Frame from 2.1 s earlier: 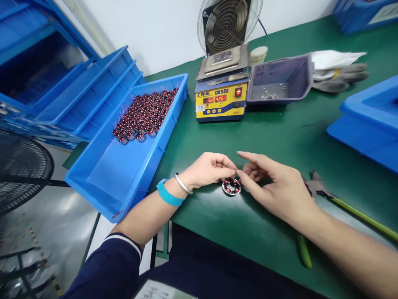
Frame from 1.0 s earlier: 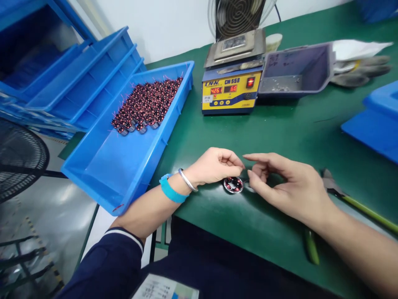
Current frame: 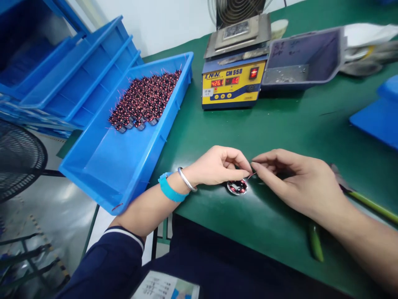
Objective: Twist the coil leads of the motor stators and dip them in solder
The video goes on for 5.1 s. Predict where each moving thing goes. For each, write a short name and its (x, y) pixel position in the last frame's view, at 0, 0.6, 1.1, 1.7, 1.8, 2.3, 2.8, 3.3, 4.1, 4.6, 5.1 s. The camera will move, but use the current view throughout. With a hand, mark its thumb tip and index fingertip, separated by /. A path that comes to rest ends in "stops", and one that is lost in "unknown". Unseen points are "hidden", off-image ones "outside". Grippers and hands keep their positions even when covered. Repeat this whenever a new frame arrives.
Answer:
left hand: (251, 175)/(248, 171) (251, 168)/(248, 167) (250, 169)/(247, 170) (247, 171)/(246, 172) (248, 172)/(247, 173) (258, 172)/(249, 170) (266, 169)/(248, 169) (249, 168)/(247, 169) (250, 171)/(247, 170) stops
right hand: (253, 164)/(251, 165) (255, 161)/(252, 164) (250, 163)/(253, 166) (259, 162)/(254, 160) (257, 167)/(251, 170) (262, 163)/(260, 169) (261, 169)/(251, 169) (261, 169)/(248, 167) (260, 171)/(253, 173) (262, 167)/(251, 170) (264, 173)/(249, 175)

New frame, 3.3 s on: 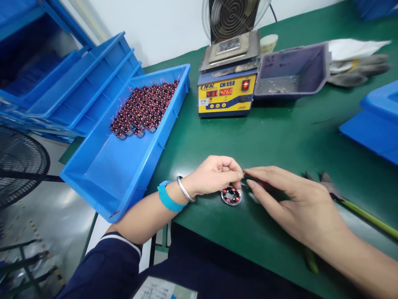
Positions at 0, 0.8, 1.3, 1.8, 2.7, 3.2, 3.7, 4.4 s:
left hand: (243, 176)/(240, 177) (243, 179)/(240, 179) (244, 181)/(241, 181) (243, 182)/(240, 183) (241, 186)/(237, 185) (238, 184)/(236, 183) (240, 185)/(237, 185) (241, 186)/(237, 186)
right hand: (253, 178)/(241, 175) (252, 180)/(246, 181) (254, 176)/(244, 178) (255, 182)/(242, 184) (243, 182)/(245, 188) (250, 186)/(240, 183) (241, 188)/(241, 185) (244, 188)/(244, 186)

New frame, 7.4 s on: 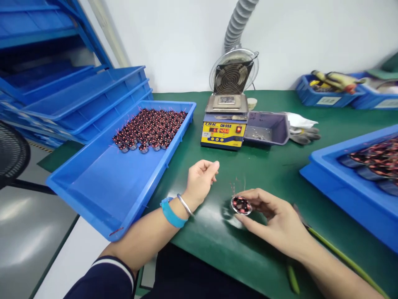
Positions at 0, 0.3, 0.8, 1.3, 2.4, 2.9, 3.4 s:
motor stator with copper coils: (241, 205) (257, 119) (234, 77) (232, 81) (237, 76) (256, 75) (288, 74)
left hand: (220, 158)/(215, 170) (241, 204)/(233, 186) (239, 210)/(229, 195) (237, 211)/(231, 196) (236, 211)/(230, 196) (237, 211)/(229, 196) (238, 208)/(232, 190)
right hand: (233, 212)/(235, 203) (244, 117)/(252, 120) (228, 74)/(237, 73) (224, 83)/(233, 80) (229, 82)/(239, 79) unknown

